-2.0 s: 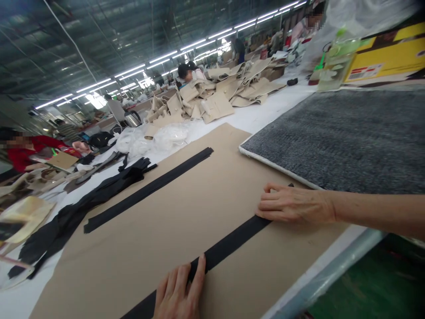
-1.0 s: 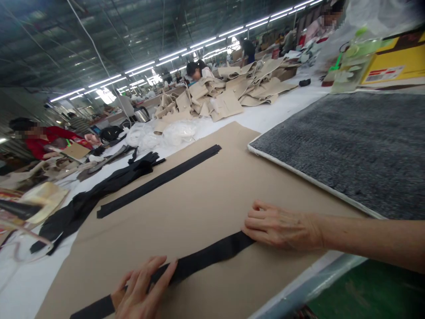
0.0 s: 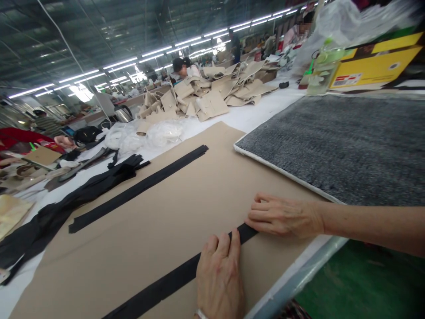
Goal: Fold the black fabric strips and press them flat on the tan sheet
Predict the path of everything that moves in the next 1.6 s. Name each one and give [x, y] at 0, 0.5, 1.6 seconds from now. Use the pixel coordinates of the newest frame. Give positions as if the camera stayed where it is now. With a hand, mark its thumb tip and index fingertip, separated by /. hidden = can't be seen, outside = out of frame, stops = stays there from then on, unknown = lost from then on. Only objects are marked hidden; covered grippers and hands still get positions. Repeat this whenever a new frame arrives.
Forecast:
black fabric strip: [194, 268] [198, 264] [155, 296]
left hand: [234, 261]/[244, 230] [239, 254]/[249, 227] outside/[137, 286]
right hand: [267, 228]/[258, 227] [283, 221]/[270, 221] [194, 265]/[171, 270]

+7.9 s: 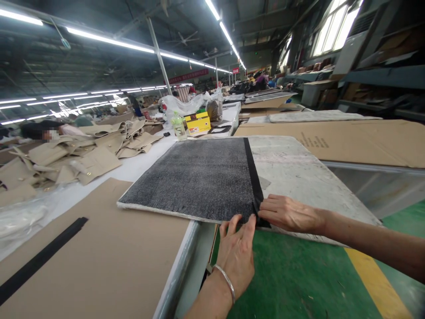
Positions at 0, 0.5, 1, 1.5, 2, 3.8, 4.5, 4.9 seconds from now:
black fabric strip: [253, 173] [254, 171] [299, 75] [270, 143] outside outside outside outside
left hand: [253, 249]/[264, 217] [261, 255]/[271, 227] [263, 247]/[270, 229] [137, 240]/[143, 224] unknown
right hand: [274, 219]/[277, 226] [293, 154]/[292, 155] outside [112, 153]/[118, 159] unknown

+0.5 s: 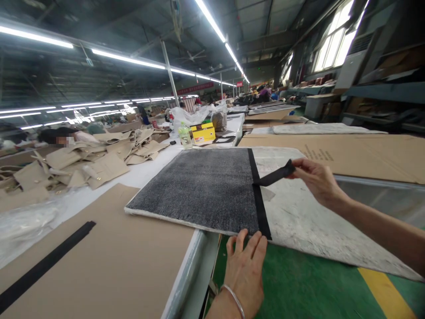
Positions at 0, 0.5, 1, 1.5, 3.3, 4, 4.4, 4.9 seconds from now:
black fabric strip: [258, 182] [299, 95] [274, 157] outside outside outside outside outside
left hand: [266, 268]/[275, 239] [268, 260]/[274, 241] [155, 243]/[158, 228] unknown
right hand: [296, 168]/[294, 169] [359, 30]/[362, 28] [144, 166]/[146, 171] outside unknown

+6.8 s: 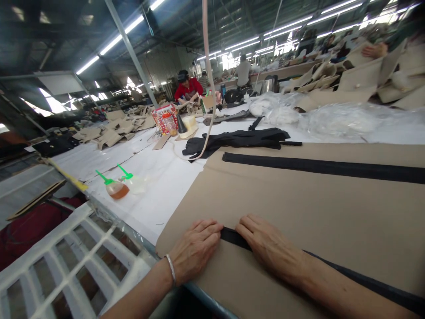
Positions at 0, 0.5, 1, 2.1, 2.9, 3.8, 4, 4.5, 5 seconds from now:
black fabric strip: [322, 261] [340, 267] [356, 275] [395, 292] [400, 295] [402, 295] [407, 298] [415, 300] outside
left hand: [223, 243]/[233, 238] [231, 240]/[243, 231] [231, 241]/[252, 233] [264, 256]/[285, 245] [265, 254]/[300, 249] [367, 304]/[403, 292] [370, 305]/[415, 297] [363, 298]/outside [402, 304]/outside
right hand: [254, 237]/[249, 241] [259, 239]/[258, 245] [276, 248]/[270, 250] [320, 266]/[316, 270] [407, 299]/[391, 304] outside outside outside outside

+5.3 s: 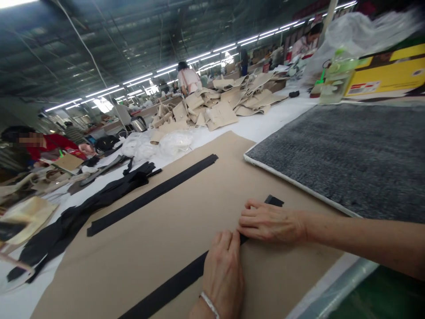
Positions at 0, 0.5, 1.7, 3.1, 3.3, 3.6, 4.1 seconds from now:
black fabric strip: [206, 261] [208, 258] [214, 253] [203, 267] [193, 278] [188, 285] [177, 205]
left hand: [240, 252]/[252, 238] [241, 249]/[252, 228] [242, 250]/[258, 226] outside/[108, 318] outside outside [98, 245]/[100, 244]
right hand: [257, 232]/[257, 234] [272, 221]/[275, 224] [300, 204]/[295, 208] unknown

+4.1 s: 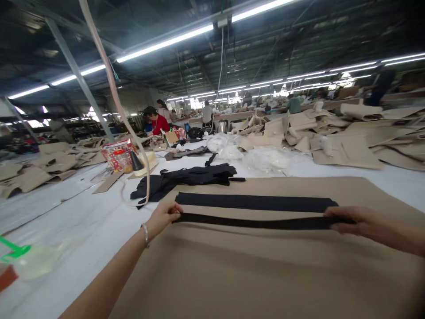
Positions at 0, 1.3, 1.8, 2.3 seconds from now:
black fabric strip: [252, 222] [284, 197] stops

